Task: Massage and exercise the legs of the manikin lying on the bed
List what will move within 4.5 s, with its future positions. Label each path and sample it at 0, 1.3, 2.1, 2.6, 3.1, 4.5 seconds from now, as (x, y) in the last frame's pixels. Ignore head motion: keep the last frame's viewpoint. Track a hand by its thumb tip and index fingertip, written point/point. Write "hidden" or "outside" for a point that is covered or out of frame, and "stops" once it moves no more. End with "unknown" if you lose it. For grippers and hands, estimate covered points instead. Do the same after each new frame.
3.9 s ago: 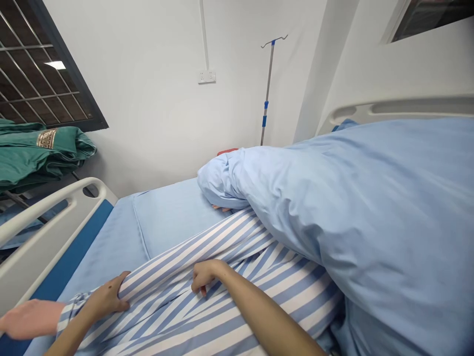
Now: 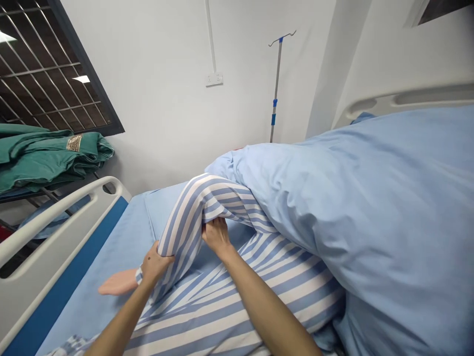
manikin's right leg in striped pajamas: (196, 197) (179, 217) (190, 197) (175, 233) (174, 233) (124, 285)
left hand: (169, 254)/(163, 246) (106, 244)/(110, 230) (165, 257)/(162, 246) (100, 263)/(105, 249) (112, 271)/(115, 257) outside/(108, 345)

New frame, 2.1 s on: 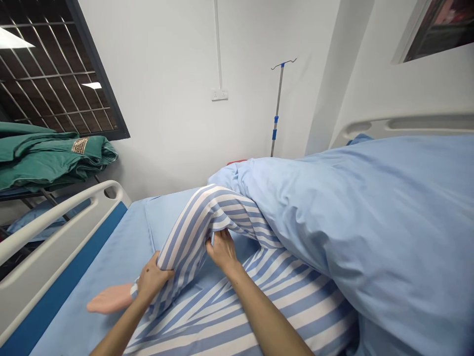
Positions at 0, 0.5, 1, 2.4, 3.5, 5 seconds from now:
manikin's right leg in striped pajamas: (202, 207) (183, 243) (183, 244) (134, 301) stops
manikin's left leg in striped pajamas: (218, 328) (218, 328) (218, 328) (218, 328) (205, 337) (233, 284)
left hand: (168, 269)/(165, 256) (102, 271)/(107, 256) (111, 281)/(115, 266) outside outside/(111, 355) outside/(140, 355)

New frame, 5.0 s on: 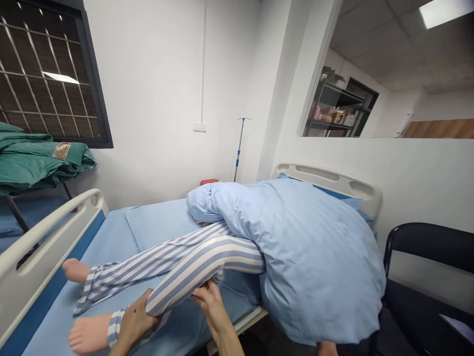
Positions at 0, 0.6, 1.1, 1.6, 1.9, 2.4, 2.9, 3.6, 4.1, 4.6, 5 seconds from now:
manikin's left leg in striped pajamas: (207, 259) (206, 268) (207, 254) (208, 259) (206, 268) (184, 295) (185, 297) (206, 264) (208, 263) (193, 280) (184, 295)
left hand: (148, 317)/(154, 297) (144, 325)/(152, 296) (144, 319)/(151, 292) (153, 321)/(159, 306) (126, 328)/(138, 305) outside/(95, 330) outside/(95, 325) (132, 326)/(138, 302) (151, 321)/(151, 309) (97, 324)/(110, 302) (75, 346)/(96, 318)
right hand: (196, 289)/(198, 275) (194, 290)/(199, 275) (199, 277)/(202, 269) (199, 281)/(203, 268) (195, 293)/(197, 286) (182, 318)/(179, 315) (182, 316)/(175, 314) (199, 293)/(198, 283) (202, 277)/(203, 268) (193, 286)/(189, 284) (179, 304)/(178, 303)

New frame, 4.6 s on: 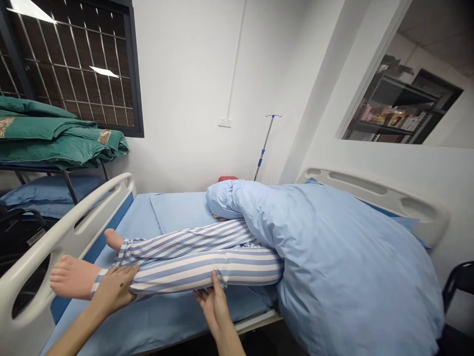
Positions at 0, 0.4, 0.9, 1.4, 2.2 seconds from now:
manikin's left leg in striped pajamas: (209, 268) (198, 279) (207, 269) (226, 250) (202, 274)
left hand: (132, 285)/(142, 270) (116, 297)/(131, 280) (131, 290)/(141, 273) (174, 289)/(174, 280) (124, 291)/(135, 276)
right hand: (215, 273)/(210, 271) (200, 286)/(198, 285) (210, 285)/(209, 284) (222, 265)/(223, 260) (211, 271)/(206, 272)

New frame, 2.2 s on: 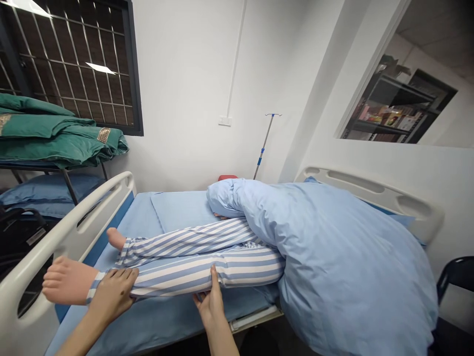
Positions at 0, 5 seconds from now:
manikin's left leg in striped pajamas: (206, 272) (209, 283)
left hand: (128, 289)/(139, 274) (120, 333)/(118, 323)
right hand: (215, 269)/(209, 270) (107, 317)/(116, 288)

